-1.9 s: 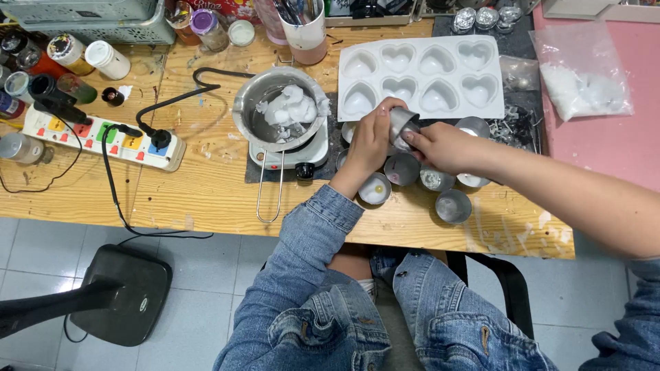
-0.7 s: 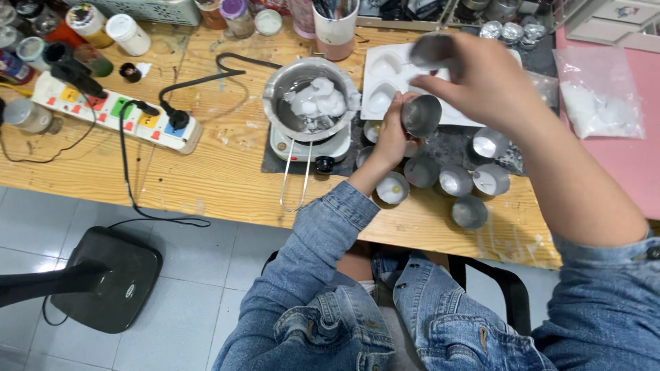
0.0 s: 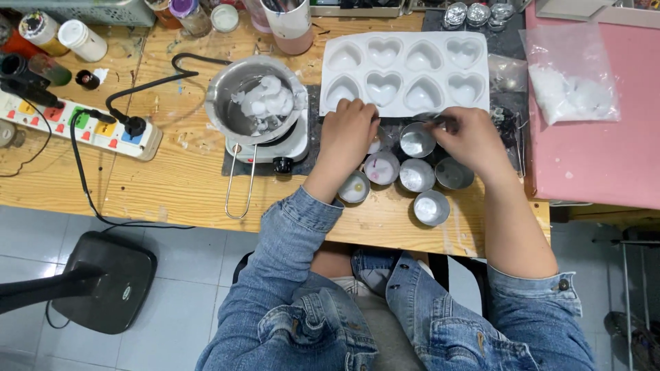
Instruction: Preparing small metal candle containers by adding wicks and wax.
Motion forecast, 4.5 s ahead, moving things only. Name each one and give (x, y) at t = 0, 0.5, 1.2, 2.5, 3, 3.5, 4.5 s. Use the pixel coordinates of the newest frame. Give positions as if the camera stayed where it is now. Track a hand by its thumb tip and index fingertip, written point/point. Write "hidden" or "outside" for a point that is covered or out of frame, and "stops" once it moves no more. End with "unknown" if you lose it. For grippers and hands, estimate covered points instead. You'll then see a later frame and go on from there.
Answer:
metal spoon: (445, 123) (444, 118) (431, 132) (509, 114) (520, 103) (423, 138) (478, 123)
small metal candle tin: (376, 140) (386, 131) (413, 146) (409, 134) (407, 137) (414, 153) (390, 132)
left hand: (376, 125)/(372, 117) (381, 115)/(382, 111) (402, 118)/(415, 127) (393, 109)/(406, 121) (391, 108)/(414, 126) (402, 118)/(415, 136) (365, 100)/(403, 122)
right hand: (434, 131)/(433, 120) (430, 126)/(432, 118) (419, 141)/(421, 126) (481, 127)/(481, 108) (496, 114)/(499, 97) (419, 152)/(411, 138) (462, 123)/(480, 116)

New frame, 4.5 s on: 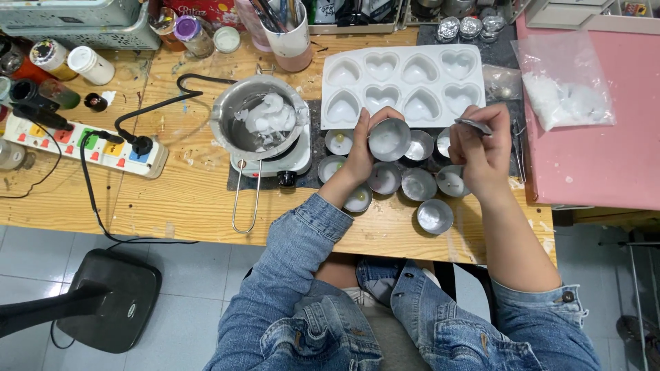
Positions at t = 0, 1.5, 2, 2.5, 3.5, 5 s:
metal spoon: (474, 128) (389, 131) (387, 125) (391, 130) (295, 102) (396, 126)
small metal candle tin: (389, 139) (379, 131) (376, 126) (382, 133) hidden (386, 129)
left hand: (363, 109)/(401, 129) (359, 108)/(388, 113) (357, 110)/(383, 113) (366, 110)/(389, 121) (382, 122)/(384, 115) (371, 107)/(396, 123)
right hand: (459, 128)/(476, 121) (409, 145)/(410, 142) (401, 145)/(399, 142) (389, 147)/(397, 145) (285, 124)/(317, 88) (410, 145)/(411, 145)

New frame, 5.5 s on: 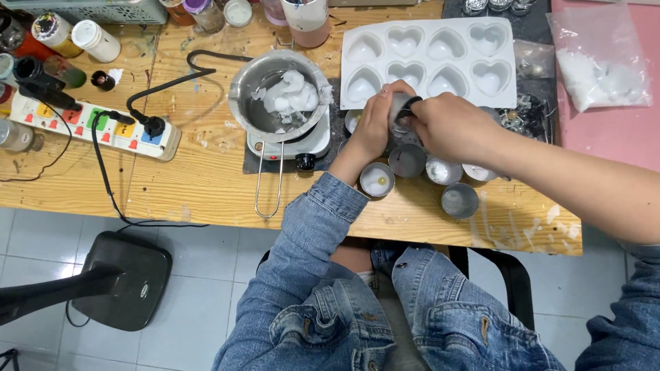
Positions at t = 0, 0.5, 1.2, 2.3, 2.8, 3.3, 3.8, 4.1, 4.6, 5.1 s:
metal spoon: (411, 108) (418, 109) (311, 68) (469, 100) (463, 100) (456, 104) (454, 105) (452, 105) stops
small metal candle tin: (402, 111) (400, 105) (407, 115) (428, 115) (425, 108) (421, 114) (421, 115) (419, 117) stops
left hand: (386, 86)/(413, 101) (376, 80)/(405, 91) (385, 91)/(402, 95) (405, 114)/(415, 98) (305, 175)/(285, 169) (309, 171)/(290, 170) (310, 171)/(293, 170) (311, 169)/(293, 173) stops
right hand: (409, 124)/(422, 128) (408, 118)/(421, 128) (315, 75)/(335, 62) (436, 108)/(442, 108) (434, 103)/(450, 112) (430, 109)/(447, 116) (428, 110)/(443, 117) (427, 110)/(439, 116) (425, 112)/(436, 118) (424, 114)/(434, 118)

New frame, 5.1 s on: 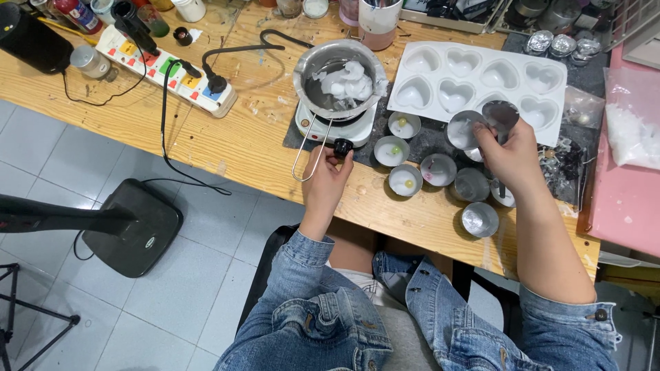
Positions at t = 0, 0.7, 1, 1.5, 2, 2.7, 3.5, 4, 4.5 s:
metal spoon: (500, 124) (510, 120) (513, 123) (480, 124) (464, 120) (459, 123) (468, 112) (373, 61) (472, 110)
small metal candle tin: (466, 131) (470, 124) (476, 119) (451, 116) (453, 124) (450, 128) (445, 108) (447, 112) (448, 116)
left hand: (353, 154)/(336, 158) (428, 151)/(419, 134) (460, 101)/(479, 103) (433, 92)/(464, 97) (443, 98)/(461, 114) (446, 97)/(460, 124) (424, 87)/(451, 93) (424, 94)/(444, 111) (427, 90)/(460, 99)
right hand: (475, 126)/(484, 133) (481, 121)/(483, 126) (488, 122)/(490, 123) (500, 134)/(500, 127) (480, 144)/(484, 141) (469, 144)/(465, 143) (455, 112)/(466, 143) (365, 82)/(392, 61) (474, 114)/(492, 113)

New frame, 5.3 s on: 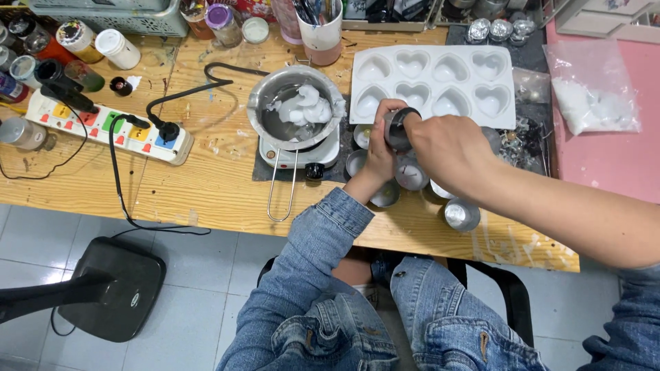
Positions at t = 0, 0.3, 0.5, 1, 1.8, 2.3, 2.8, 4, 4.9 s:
metal spoon: (406, 120) (408, 124) (412, 128) (424, 131) (343, 91) (327, 87) (320, 93) (430, 129) (422, 137)
small metal candle tin: (400, 128) (402, 131) (407, 135) (417, 139) (419, 135) (420, 133) (418, 135) (421, 134) (417, 139)
left hand: (379, 117)/(405, 109) (385, 107)/(411, 116) (398, 108)/(418, 128) (418, 120)/(408, 147) (406, 115)/(421, 133) (396, 108)/(421, 125) (403, 111)/(423, 124) (406, 105)/(433, 128) (406, 108)/(427, 134)
right hand: (427, 141)/(426, 130) (425, 146)/(424, 140) (427, 148)/(427, 143) (431, 151)/(441, 146) (343, 102)/(358, 95) (336, 87)/(344, 67) (331, 103)/(339, 76) (455, 147)/(460, 146) (440, 159)/(440, 156)

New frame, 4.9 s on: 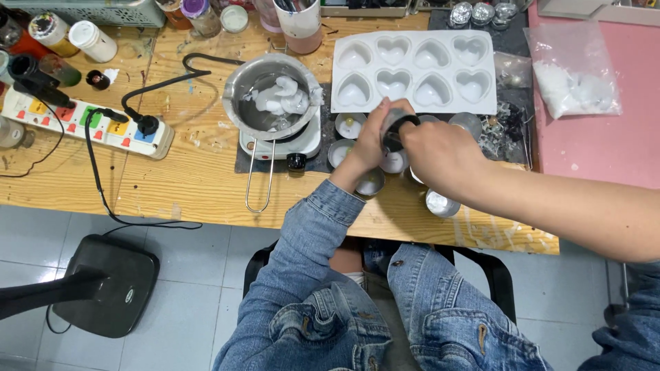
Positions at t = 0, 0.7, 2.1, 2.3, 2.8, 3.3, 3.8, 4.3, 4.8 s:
metal spoon: (402, 127) (376, 85) (400, 110) (404, 112) (404, 105) (413, 113) (429, 108) (475, 92) (468, 96)
small metal candle tin: (397, 129) (376, 104) (395, 117) (398, 120) (394, 116) (394, 114) (414, 111) (399, 129) (397, 130)
left hand: (385, 97)/(407, 123) (350, 96)/(381, 101) (377, 93)/(402, 105) (384, 94)/(404, 111) (379, 90)/(404, 106) (375, 87)/(401, 104) (396, 96)/(411, 106) (412, 146)/(404, 106) (411, 136)/(404, 96)
right hand: (420, 149)/(421, 145) (366, 85)/(383, 116) (425, 108)/(431, 107) (425, 110)/(426, 106) (427, 110)/(434, 106) (405, 131)/(415, 115) (423, 130)/(425, 122) (453, 105)/(458, 112) (447, 111)/(456, 121)

